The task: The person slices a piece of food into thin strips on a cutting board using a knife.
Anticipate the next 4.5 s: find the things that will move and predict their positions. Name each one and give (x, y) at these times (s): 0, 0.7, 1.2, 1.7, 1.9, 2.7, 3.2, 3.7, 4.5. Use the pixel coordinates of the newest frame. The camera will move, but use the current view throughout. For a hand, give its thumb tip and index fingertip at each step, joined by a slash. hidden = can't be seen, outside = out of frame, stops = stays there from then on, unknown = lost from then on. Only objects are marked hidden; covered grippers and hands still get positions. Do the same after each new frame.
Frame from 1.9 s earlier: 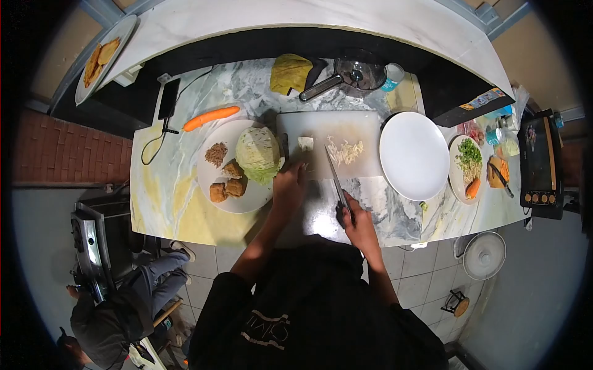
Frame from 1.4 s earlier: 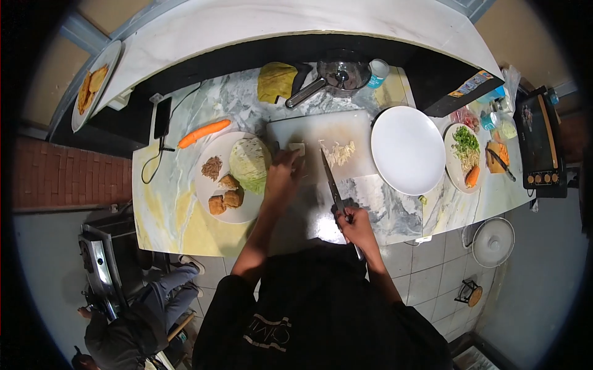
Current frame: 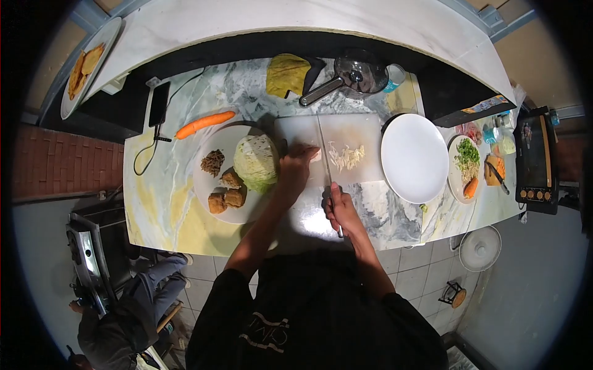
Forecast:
kitchen knife with black handle: (328, 171) (322, 170) (322, 170) (324, 171) (324, 172) (329, 186) (346, 189) (351, 190) (353, 191)
left hand: (309, 158)/(318, 148) (311, 157)/(318, 149) (310, 157)/(318, 149) (307, 161)/(317, 149) (311, 159)/(318, 150) (307, 151)/(315, 145) (307, 148)/(312, 142) (325, 152)/(327, 147) (333, 157)/(329, 154)
right hand: (334, 182)/(331, 207) (328, 179)/(329, 208) (327, 181)/(325, 208) (327, 182)/(326, 207) (326, 182)/(325, 207) (336, 202)/(334, 226) (355, 204)/(350, 228) (359, 205)/(353, 227) (359, 207)/(354, 229)

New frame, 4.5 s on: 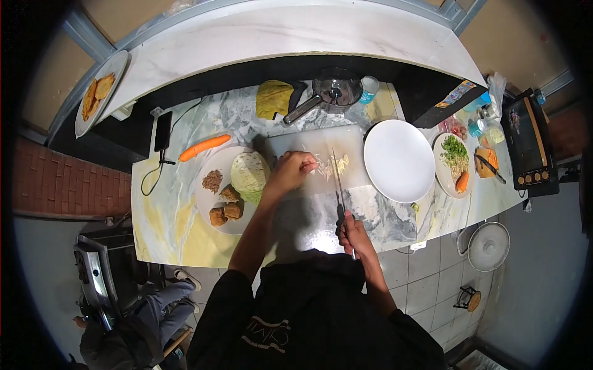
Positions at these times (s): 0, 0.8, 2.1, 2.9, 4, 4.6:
kitchen knife with black handle: (340, 196) (342, 197) (326, 202) (325, 200) (319, 198) (319, 198)
thin white slice of food: (313, 167) (320, 168) (308, 176) stops
left hand: (317, 165)/(313, 164) (322, 170)/(325, 166) (306, 179)/(309, 172) (304, 184)/(303, 176) (303, 180)/(305, 177) (301, 180)/(302, 176)
right hand: (348, 210)/(345, 232) (351, 211)/(347, 233) (335, 215)/(335, 235) (335, 210)/(334, 232) (327, 208)/(328, 231) (326, 208)/(327, 231)

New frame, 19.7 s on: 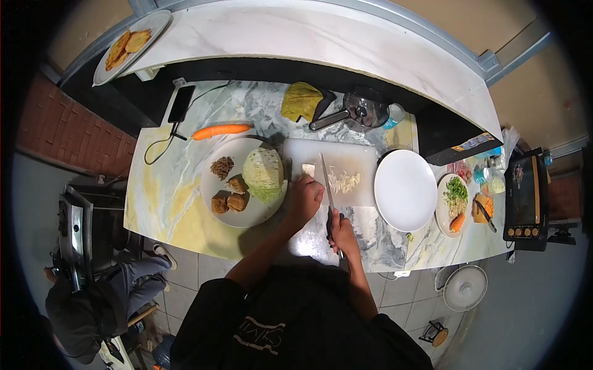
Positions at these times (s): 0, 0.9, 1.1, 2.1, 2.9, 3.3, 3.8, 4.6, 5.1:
kitchen knife with black handle: (330, 200) (330, 200) (331, 201) (344, 196) (336, 197) (325, 199) (326, 192) (320, 190) (319, 191)
small white block of food: (308, 169) (308, 169) (308, 169) hidden (309, 168) (314, 176) stops
left hand: (321, 193)/(321, 192) (323, 194)/(322, 191) (323, 194)/(322, 189) (326, 180)/(328, 175) (309, 169)/(315, 159) (314, 178)/(317, 169) stops
right hand: (335, 209)/(334, 234) (335, 210)/(334, 233) (336, 210)/(334, 233) (349, 207)/(342, 232) (341, 209)/(336, 235) (330, 212)/(325, 234) (330, 205)/(324, 227) (326, 202)/(322, 222) (323, 204)/(320, 216)

